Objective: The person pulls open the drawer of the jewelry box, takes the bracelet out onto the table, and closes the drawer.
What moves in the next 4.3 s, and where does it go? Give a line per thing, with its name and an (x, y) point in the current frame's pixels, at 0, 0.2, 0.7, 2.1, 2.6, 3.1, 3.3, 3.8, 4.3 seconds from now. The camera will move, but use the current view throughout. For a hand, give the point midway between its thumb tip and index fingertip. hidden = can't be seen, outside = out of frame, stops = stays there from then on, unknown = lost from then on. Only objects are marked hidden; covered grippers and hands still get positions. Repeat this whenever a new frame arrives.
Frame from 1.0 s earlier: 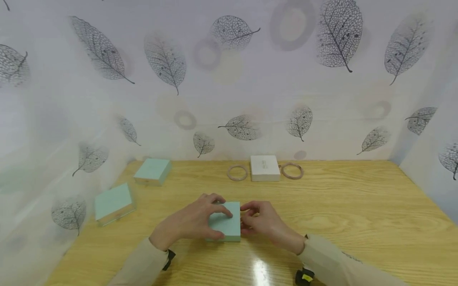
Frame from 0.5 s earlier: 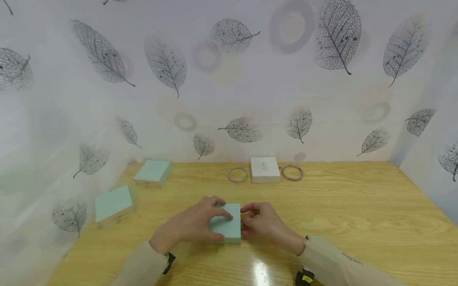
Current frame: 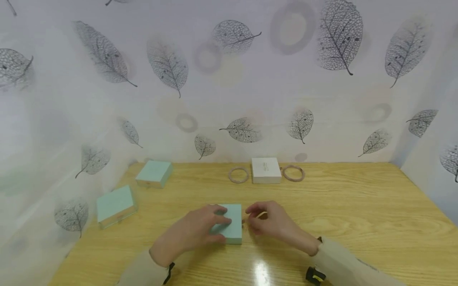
teal jewelry box: (226, 223) (226, 223) (226, 219) (217, 203) (218, 203) (216, 194) (215, 191) (214, 183) (213, 178)
left hand: (227, 232) (227, 233) (227, 228) (220, 212) (219, 212) (217, 201) (217, 197) (216, 189) (215, 183)
right hand: (248, 218) (258, 218) (274, 214) (277, 214) stops

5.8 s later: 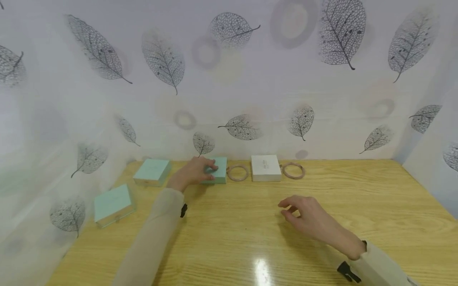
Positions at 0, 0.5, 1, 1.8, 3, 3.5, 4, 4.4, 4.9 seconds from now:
light teal jewelry box: (114, 205) (114, 205) (114, 205) (114, 204) (161, 226) (189, 228) (217, 226) (215, 227) (219, 225)
left hand: (216, 175) (207, 181) (161, 205) (130, 212) (176, 224) (203, 227) (224, 229) (215, 229) (218, 229)
right hand: (280, 211) (285, 211) (286, 211) (288, 214) (288, 216) (290, 217) (288, 219) stops

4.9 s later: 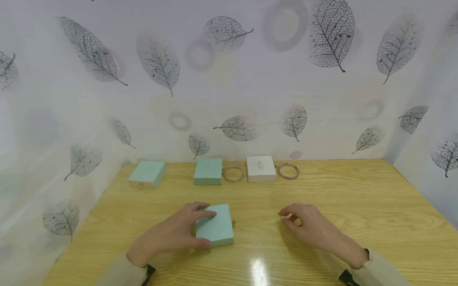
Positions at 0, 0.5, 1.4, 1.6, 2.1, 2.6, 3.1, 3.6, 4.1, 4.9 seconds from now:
light teal jewelry box: (214, 225) (226, 224) (233, 222) stops
left hand: (213, 229) (225, 229) (239, 230) stops
right hand: (280, 219) (277, 222) (253, 216) (250, 217) (248, 219) (249, 220) (253, 218) (253, 218) (254, 218) (258, 218)

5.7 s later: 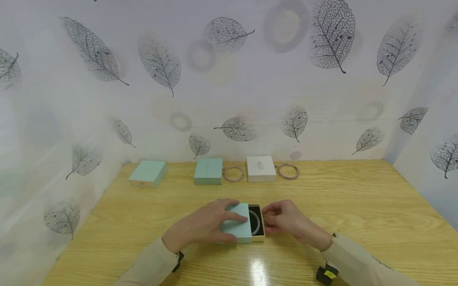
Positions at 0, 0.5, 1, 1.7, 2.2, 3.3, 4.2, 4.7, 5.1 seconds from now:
right hand: (262, 218) (265, 218) (268, 218) (271, 218) (273, 217) (275, 218) stops

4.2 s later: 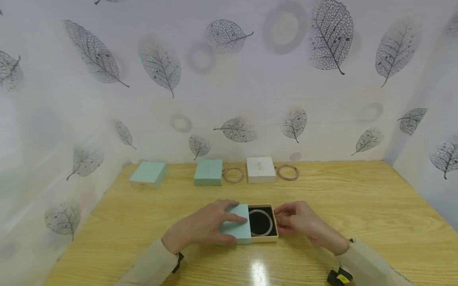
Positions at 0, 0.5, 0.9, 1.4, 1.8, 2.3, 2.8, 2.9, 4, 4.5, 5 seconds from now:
pale bangle bracelet: (260, 223) (261, 223) (261, 222) (262, 223) (262, 223) (268, 222) (270, 222) (270, 222) (270, 223) (274, 219) (293, 203)
right hand: (276, 218) (276, 218) (277, 218) (278, 218) (279, 218) (286, 218) (288, 217) (288, 215) (277, 216) (281, 212) (303, 198)

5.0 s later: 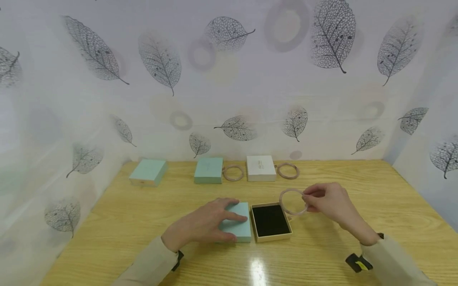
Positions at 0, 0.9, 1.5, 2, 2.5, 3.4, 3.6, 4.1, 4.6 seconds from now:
pale bangle bracelet: (293, 202) (327, 190) (334, 188) (342, 182) (344, 175) stops
right hand: (303, 197) (339, 188) (347, 185) (356, 181) (357, 176) (354, 175) (337, 178) (290, 211) (282, 215)

